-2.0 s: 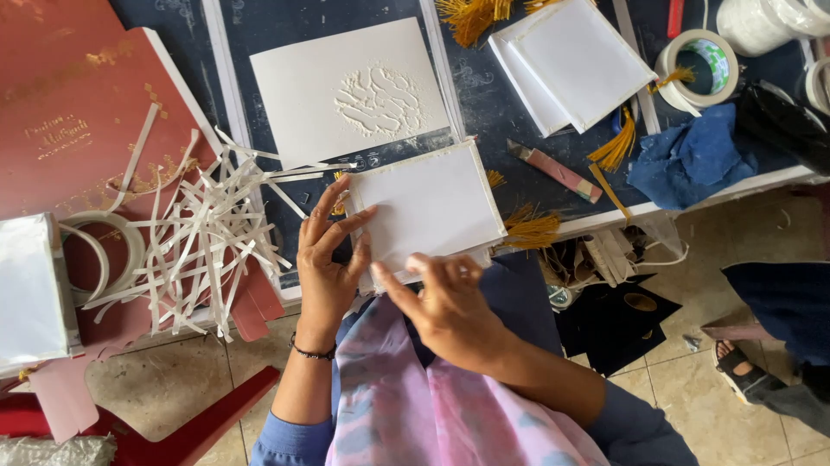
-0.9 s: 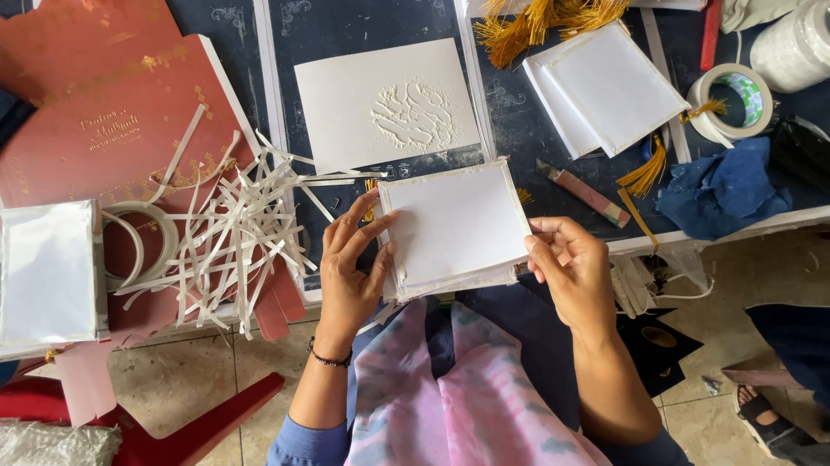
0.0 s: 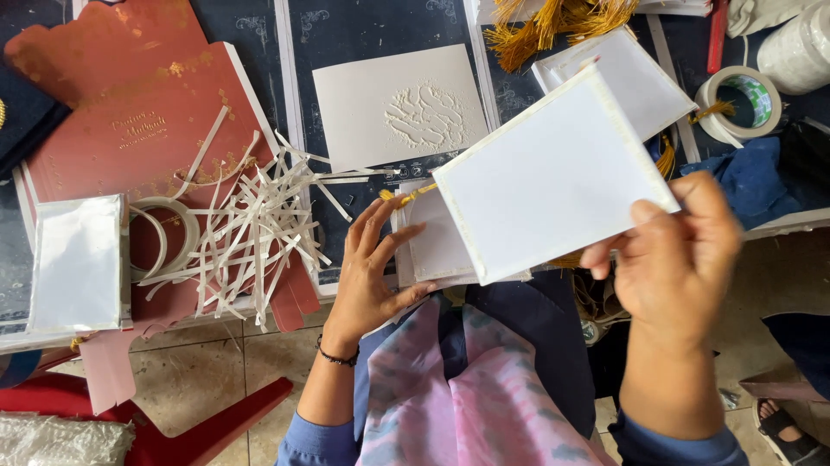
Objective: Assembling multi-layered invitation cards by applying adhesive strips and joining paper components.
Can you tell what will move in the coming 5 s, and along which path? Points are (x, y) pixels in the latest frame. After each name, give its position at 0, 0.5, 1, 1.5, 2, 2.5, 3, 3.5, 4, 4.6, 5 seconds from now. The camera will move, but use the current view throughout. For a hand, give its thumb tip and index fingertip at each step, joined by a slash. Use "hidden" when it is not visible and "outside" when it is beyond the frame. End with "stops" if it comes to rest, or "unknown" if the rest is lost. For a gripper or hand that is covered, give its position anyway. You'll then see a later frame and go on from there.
white card with gold tassel: (555, 176) (720, 124) (446, 220) (447, 220) (460, 214) stops
pink-handled craft knife: (594, 191) (594, 191) (594, 191) (591, 188) (608, 203) (557, 271) stops
left hand: (437, 289)/(422, 226) (430, 280)/(419, 231) (399, 262)/(414, 242) (401, 250)/(410, 236) (406, 249)/(392, 247) (497, 304)/(497, 263) (493, 304)/(503, 256) (488, 296)/(504, 255) (490, 295)/(517, 257) stops
right hand: (639, 205)/(653, 218) (800, 210)/(759, 268) (423, 274)/(430, 284) (582, 184)/(588, 165) (599, 205)/(598, 188) (558, 279)/(530, 240) stops

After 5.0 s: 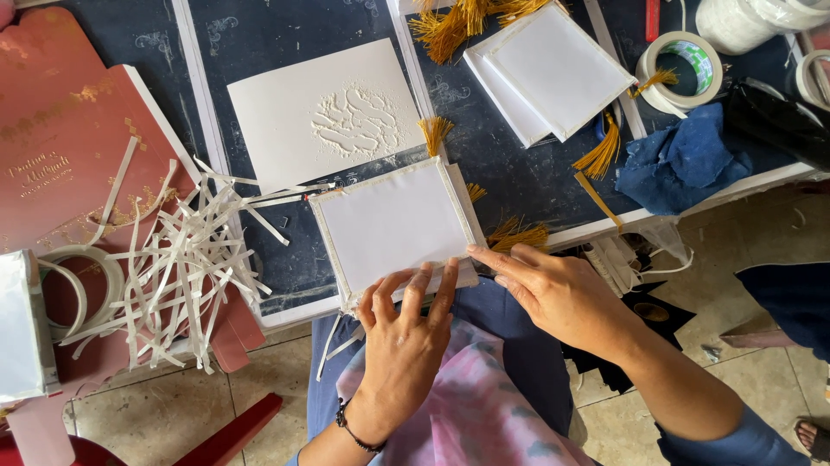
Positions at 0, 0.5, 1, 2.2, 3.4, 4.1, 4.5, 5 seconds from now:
pink-handled craft knife: (501, 272) (500, 272) (497, 268) (519, 252) (502, 249) (458, 270) (439, 257) (357, 297)
white tape backing strip: hidden hidden hidden (443, 264) (443, 251) (291, 324) (299, 337) (333, 312)
left hand: (432, 302)/(454, 266) (429, 302)/(458, 265) (445, 283)/(448, 257) (464, 261)/(457, 263) (444, 250)/(443, 254) (247, 338)/(253, 343) (328, 319)/(303, 304) (340, 317)/(339, 330)
right hand: (503, 282)/(468, 247) (499, 280)/(468, 245) (491, 278)/(469, 245) (516, 257)/(504, 268) (503, 249)/(486, 250) (459, 278)/(450, 253) (458, 271)/(454, 259) (397, 287)/(402, 297)

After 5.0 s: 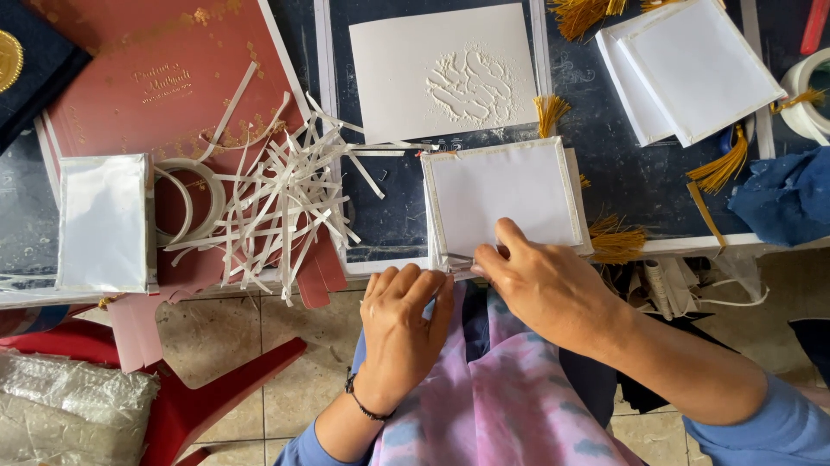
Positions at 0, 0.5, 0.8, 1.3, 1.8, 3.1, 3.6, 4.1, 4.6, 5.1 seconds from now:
pink-handled craft knife: (477, 263) (468, 263) (467, 262) (466, 262) (623, 204) hidden hidden hidden (667, 203) (667, 203)
white tape backing strip: (438, 273) (437, 275) (436, 275) (311, 266) hidden hidden hidden hidden hidden hidden
left hand: (446, 279)/(441, 291) (434, 284)/(430, 296) (431, 284)/(430, 293) (318, 259)/(327, 283) (257, 202)/(211, 161) (419, 177)/(418, 143) (412, 170)/(413, 158) (411, 170)/(411, 160) (460, 201)/(471, 172) (461, 207)/(468, 177)
right hand: (498, 261)/(503, 272) (510, 261)/(501, 275) (508, 268)/(499, 277) (505, 270)/(489, 273) (613, 211)/(618, 233) (564, 126)/(556, 95) (477, 79)/(447, 48) (528, 83)/(507, 70) (618, 277)/(599, 242) (567, 282)/(566, 238)

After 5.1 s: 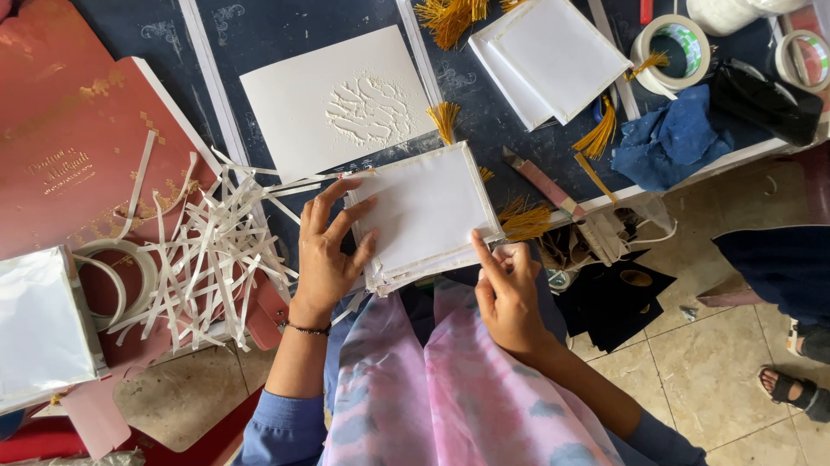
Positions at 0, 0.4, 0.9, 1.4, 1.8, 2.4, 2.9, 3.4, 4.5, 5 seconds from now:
left hand: (374, 230)/(375, 200) (374, 231)/(374, 201) (373, 230)/(373, 201) (375, 234)/(374, 205) (373, 235)/(373, 204) (374, 235)/(372, 204) (375, 235)/(373, 205) (378, 233)/(374, 204) (386, 231)/(346, 176) (372, 209)/(353, 187)
right hand: (486, 270)/(472, 234) (451, 275)/(416, 251) (434, 280)/(392, 263) (451, 274)/(416, 255) (408, 154)/(395, 128) (417, 162)/(403, 157) (437, 285)/(401, 265) (433, 283)/(394, 267) (544, 235)/(527, 212) (512, 225)/(508, 218)

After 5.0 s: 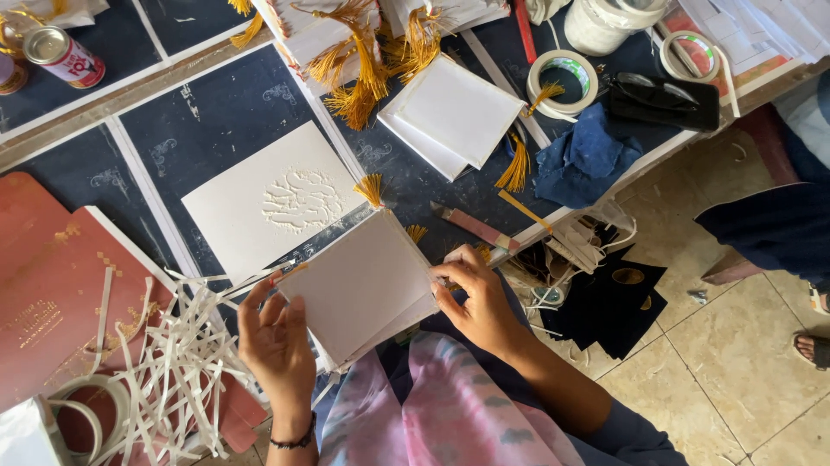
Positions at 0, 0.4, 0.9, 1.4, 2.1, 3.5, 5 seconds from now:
white card with gold tassel: (359, 285) (365, 289) (442, 166) (462, 104) (459, 108) (461, 102) (466, 100)
left hand: (297, 302)/(275, 287) (294, 294)/(276, 285) (306, 304)/(300, 276) (287, 314)/(286, 298) (312, 296)/(293, 267) (315, 302)/(292, 272) (314, 302)/(282, 269)
right hand: (434, 283)/(431, 276) (430, 277)/(444, 286) (504, 181)/(494, 167) (512, 118)/(509, 117) (511, 149)/(508, 131) (503, 140)/(495, 121) (470, 183)/(473, 183)

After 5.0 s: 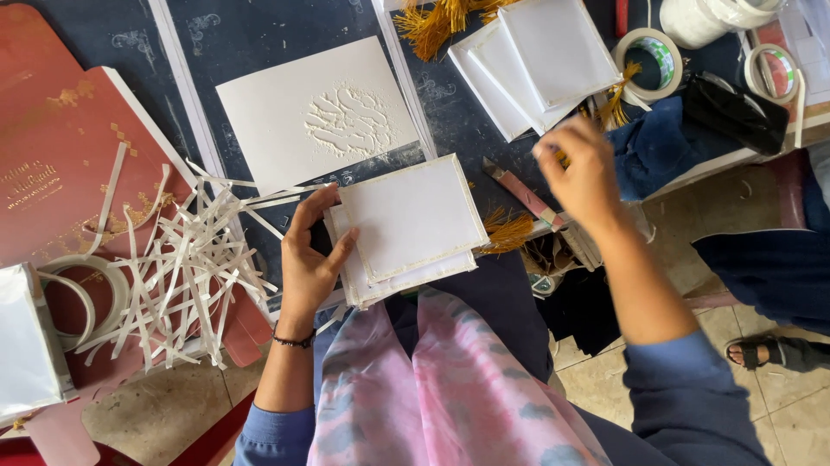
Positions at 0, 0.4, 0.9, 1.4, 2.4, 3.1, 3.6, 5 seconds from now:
white card with gold tassel: (414, 217) (415, 220) (403, 234) stops
pink-handled craft knife: (524, 194) (525, 175) (510, 230) (505, 253) (392, 301) (495, 267) (493, 266) (395, 298)
left hand: (356, 230)/(330, 187) (367, 231)/(327, 185) (343, 235)/(326, 199) (335, 234)/(317, 200) (348, 280)/(342, 252) (352, 275)/(355, 250) (363, 260)/(359, 259) (348, 285)/(352, 263)
right hand: (537, 144)/(540, 146) (519, 179)/(520, 154) (472, 244)/(476, 222) (515, 262)/(495, 232) (392, 310)/(361, 284) (492, 274)/(468, 240) (490, 270)/(466, 245) (400, 305)/(368, 282)

